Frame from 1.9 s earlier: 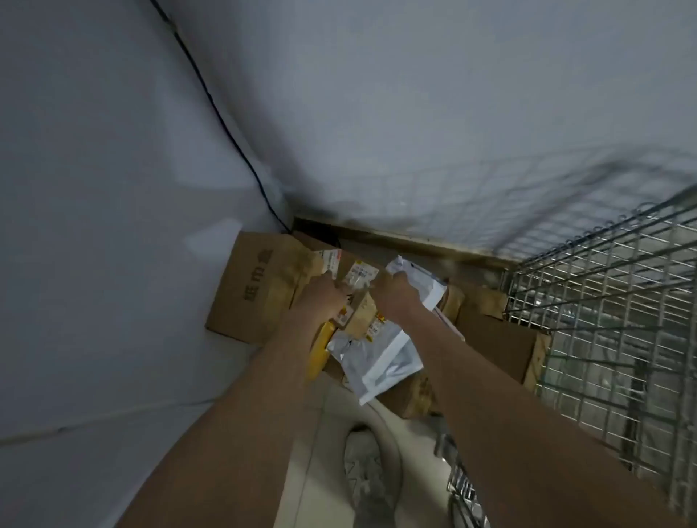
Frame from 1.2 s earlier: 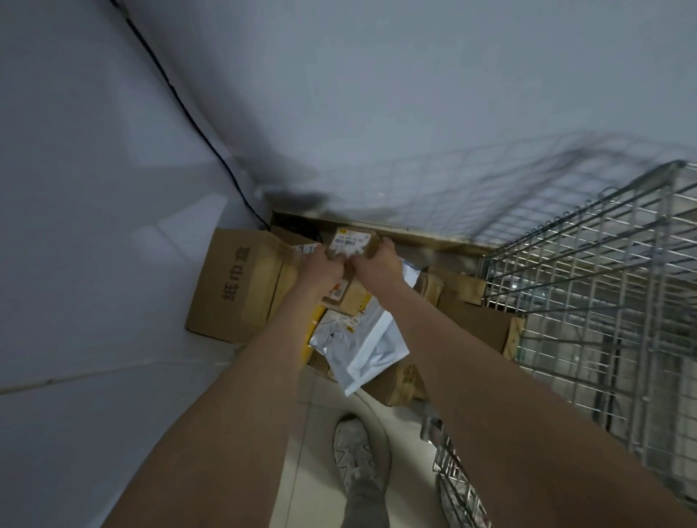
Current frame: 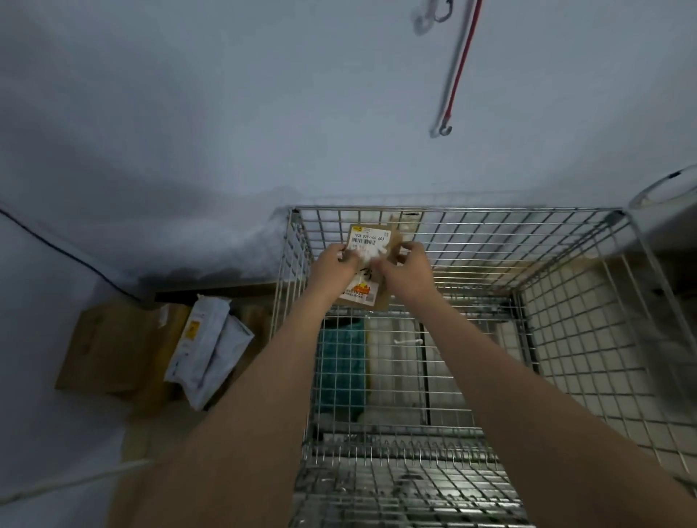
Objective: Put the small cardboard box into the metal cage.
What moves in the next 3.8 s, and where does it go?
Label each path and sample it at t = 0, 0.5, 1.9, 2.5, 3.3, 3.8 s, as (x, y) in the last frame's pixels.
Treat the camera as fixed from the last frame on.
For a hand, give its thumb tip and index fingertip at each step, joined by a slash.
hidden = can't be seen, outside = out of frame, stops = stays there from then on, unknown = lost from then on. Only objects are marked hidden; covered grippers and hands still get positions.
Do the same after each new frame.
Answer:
small cardboard box with white label: (368, 267) (363, 302) (337, 298) stops
left hand: (357, 249)/(350, 247) (347, 296)/(352, 297) (342, 312)/(330, 300) (333, 317)/(322, 300) (363, 245)/(350, 230) (160, 265)/(151, 244)
right hand: (375, 261)/(401, 243) (369, 295)/(375, 290) (338, 316)/(340, 308) (334, 314)/(336, 306) (382, 248)/(390, 222) (237, 247)/(260, 196)

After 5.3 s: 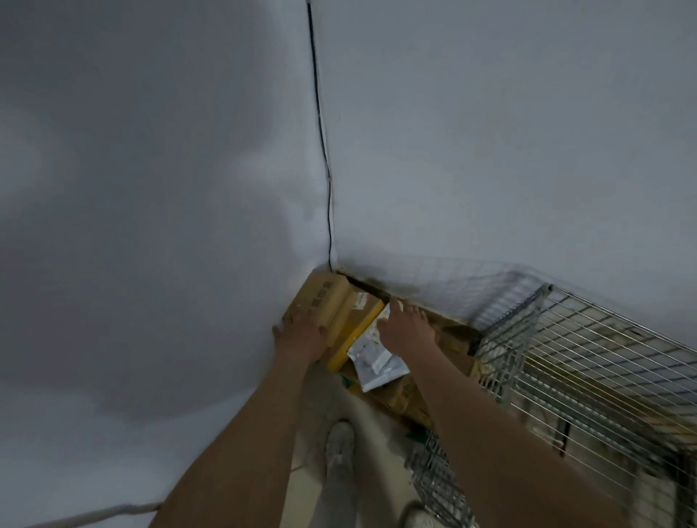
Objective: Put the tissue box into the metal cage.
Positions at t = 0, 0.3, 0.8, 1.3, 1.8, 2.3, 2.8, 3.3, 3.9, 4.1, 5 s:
brown tissue box with printed characters: (321, 305) (321, 305) (319, 302) (319, 307) (373, 268) (483, 266) (625, 372) outside (633, 428) (594, 419) (543, 390)
left hand: (321, 323)/(310, 305) (305, 305)/(294, 301) (313, 300)/(318, 302) (313, 303)/(317, 308) (347, 267)/(337, 272) (460, 253)/(433, 238) (595, 346)/(554, 321) outside/(681, 404) (609, 411)/(594, 391) (570, 406)/(559, 384) (520, 384)/(514, 369)
right hand: (380, 316)/(395, 293) (342, 290)/(356, 273) (334, 280)/(342, 268) (330, 282)/(342, 273) (401, 251)/(416, 251) (550, 272)/(571, 268) outside outside outside (645, 441)/(652, 442) (563, 416)/(569, 409)

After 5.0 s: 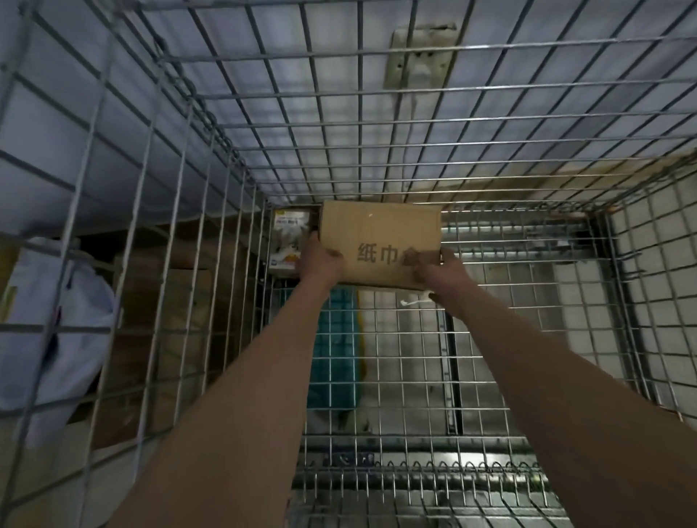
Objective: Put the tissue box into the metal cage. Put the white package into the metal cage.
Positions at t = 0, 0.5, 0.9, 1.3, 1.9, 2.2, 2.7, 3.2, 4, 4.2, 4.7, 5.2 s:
brown tissue box with printed characters: (380, 243) (365, 232) stops
narrow white package with yellow sticker: (27, 321) (27, 321) (27, 321) (27, 321) (27, 321) (27, 321) (27, 321) (27, 321) (27, 321) (27, 321) (31, 303) outside
left hand: (337, 255)/(325, 237) (323, 245)/(308, 227) (323, 238)/(312, 221) (319, 232)/(305, 219) (297, 133)/(262, 111) unknown
right hand: (412, 268)/(422, 249) (405, 254)/(410, 233) (403, 247)/(411, 228) (409, 243)/(424, 229) (411, 130)/(444, 73) unknown

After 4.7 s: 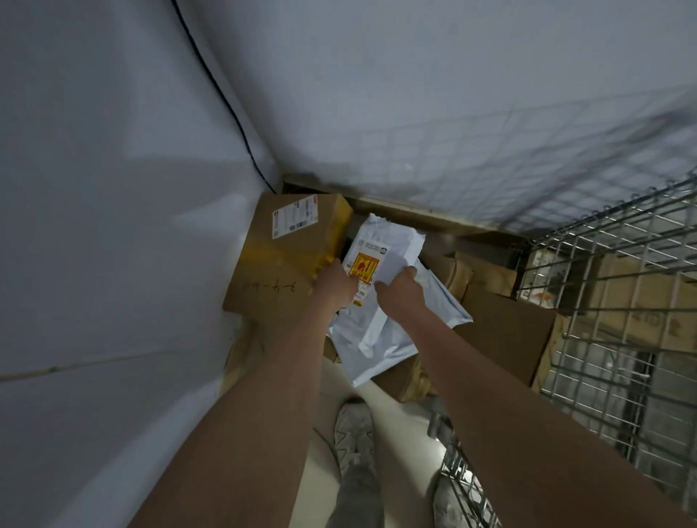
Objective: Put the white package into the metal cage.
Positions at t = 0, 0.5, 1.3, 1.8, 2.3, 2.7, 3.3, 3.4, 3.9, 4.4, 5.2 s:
narrow white package with yellow sticker: (376, 274) (369, 281) hidden hidden hidden outside outside outside outside outside outside
right hand: (381, 281)/(408, 270) (377, 270)/(394, 280) unknown

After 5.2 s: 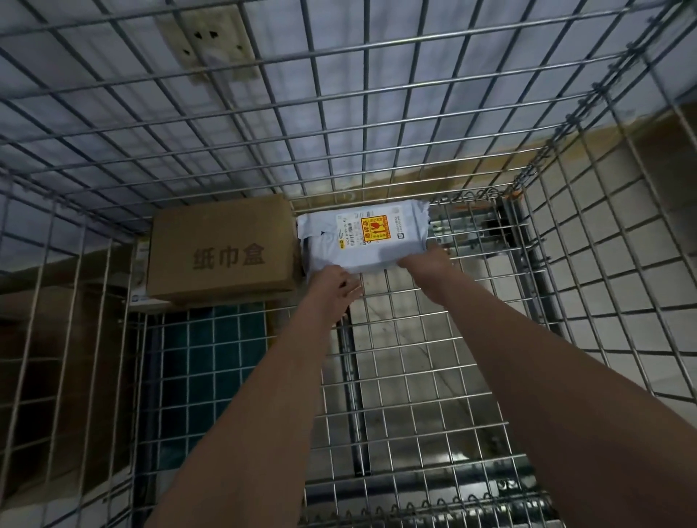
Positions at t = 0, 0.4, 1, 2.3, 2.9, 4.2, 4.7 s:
left hand: (349, 275)/(349, 272) (323, 279)/(328, 288) unknown
right hand: (400, 267)/(407, 250) (442, 261)/(454, 223) unknown

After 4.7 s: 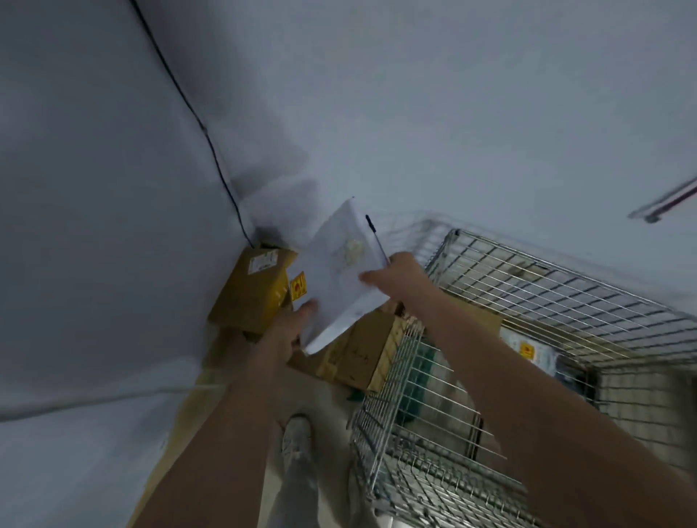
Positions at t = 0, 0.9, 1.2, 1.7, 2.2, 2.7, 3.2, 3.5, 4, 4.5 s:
wide flat white package with yellow sticker: (338, 277) (572, 434) (587, 463) (553, 420) (488, 394) (447, 395) (417, 376) (417, 374) (413, 371) (409, 368)
left hand: (314, 296)/(304, 312) (519, 419)/(499, 384) (556, 440)/(551, 427) (550, 403)/(534, 398) (469, 379)/(461, 384) (434, 380)/(431, 389) (405, 361)/(393, 359) (410, 371)/(399, 355) (409, 377)/(397, 357) (406, 395)/(428, 374)
right hand: (359, 276)/(376, 280) (655, 482)/(654, 464) (657, 487)/(650, 473) (575, 438)/(566, 408) (513, 402)/(514, 389) (467, 398)/(465, 394) (439, 377)/(438, 376) (442, 378)/(447, 381) (438, 361)/(443, 364) (438, 363)/(442, 364)

